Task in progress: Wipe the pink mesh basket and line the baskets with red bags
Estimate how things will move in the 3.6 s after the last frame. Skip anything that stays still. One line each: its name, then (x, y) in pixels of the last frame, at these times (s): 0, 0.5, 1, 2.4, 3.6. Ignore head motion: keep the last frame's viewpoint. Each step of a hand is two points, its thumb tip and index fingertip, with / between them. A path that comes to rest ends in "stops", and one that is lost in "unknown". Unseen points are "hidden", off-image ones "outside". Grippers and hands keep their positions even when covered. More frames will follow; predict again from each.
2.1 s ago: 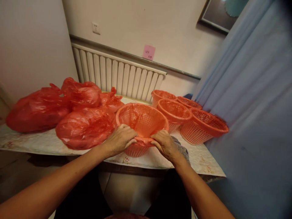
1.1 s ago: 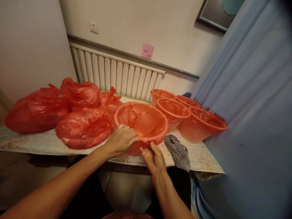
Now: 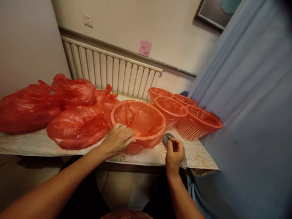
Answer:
left hand: (138, 141)/(131, 140) (137, 136)/(138, 135) (132, 138)/(132, 135) (126, 130)/(124, 133) (133, 131)/(130, 132)
right hand: (167, 141)/(167, 141) (140, 136)/(143, 139) (148, 138)/(148, 135) (145, 136)/(148, 135) (151, 131)/(152, 131)

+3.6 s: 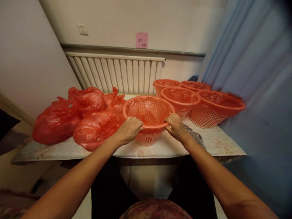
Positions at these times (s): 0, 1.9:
gray cleaning cloth: (195, 137) (184, 132)
left hand: (144, 128)/(142, 129) (127, 111)/(123, 106)
right hand: (162, 125)/(163, 124) (183, 131)/(187, 126)

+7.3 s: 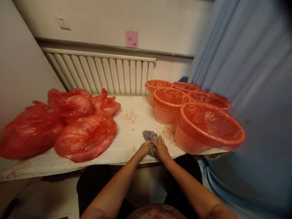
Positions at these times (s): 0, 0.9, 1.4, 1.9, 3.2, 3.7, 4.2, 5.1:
gray cleaning cloth: (151, 142) (157, 137) (161, 134) (162, 140) (162, 140) (162, 140) (162, 140) (166, 135)
left hand: (151, 147)/(155, 142) (129, 153)/(133, 150) (129, 154)/(132, 149) (128, 156)/(131, 149) (125, 142)/(120, 127) (126, 143)/(120, 128) (139, 145)/(138, 137) (166, 142)/(164, 136)
right hand: (155, 148)/(152, 141) (156, 140)/(152, 137) (161, 138)/(157, 136) (161, 148)/(157, 145) (150, 135)/(151, 121) (150, 136)/(151, 122) (172, 144)/(168, 134) (218, 143)/(221, 148)

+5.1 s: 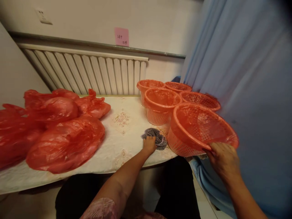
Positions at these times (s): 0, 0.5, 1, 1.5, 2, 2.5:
pink mesh basket: (199, 131) (211, 130) (160, 113) (127, 134) stops
thin red liner bag: (204, 126) (220, 125) (166, 107) (126, 128) stops
gray cleaning cloth: (156, 139) (156, 141) (159, 144) (164, 148) stops
left hand: (157, 145)/(156, 139) (151, 141)/(151, 135) unknown
right hand: (207, 147)/(210, 151) (228, 154)/(230, 159) (188, 138)/(187, 141) (136, 147)/(134, 145) (131, 160)/(132, 144) (132, 153)/(130, 142)

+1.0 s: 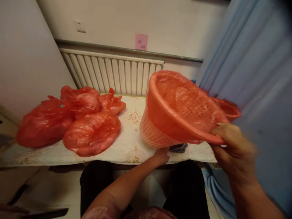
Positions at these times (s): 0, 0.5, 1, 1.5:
pink mesh basket: (178, 113) (143, 129) stops
thin red liner bag: (185, 107) (144, 123) stops
gray cleaning cloth: (173, 142) (180, 145) stops
right hand: (208, 135)/(207, 138) (154, 141)/(151, 138) (149, 151)/(150, 138) (149, 145)/(149, 135)

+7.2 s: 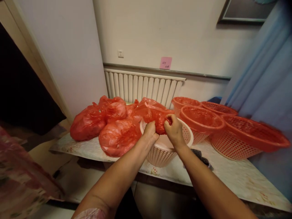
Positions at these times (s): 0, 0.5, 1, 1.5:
thin red liner bag: (154, 114) (153, 117) (142, 116) (121, 134)
left hand: (163, 118)/(161, 117) (161, 115)/(162, 117) (149, 114)/(150, 117) (124, 140)/(125, 140)
right hand: (167, 121)/(165, 119) (163, 124)/(160, 120) (156, 136)/(153, 127) (133, 139)/(125, 139)

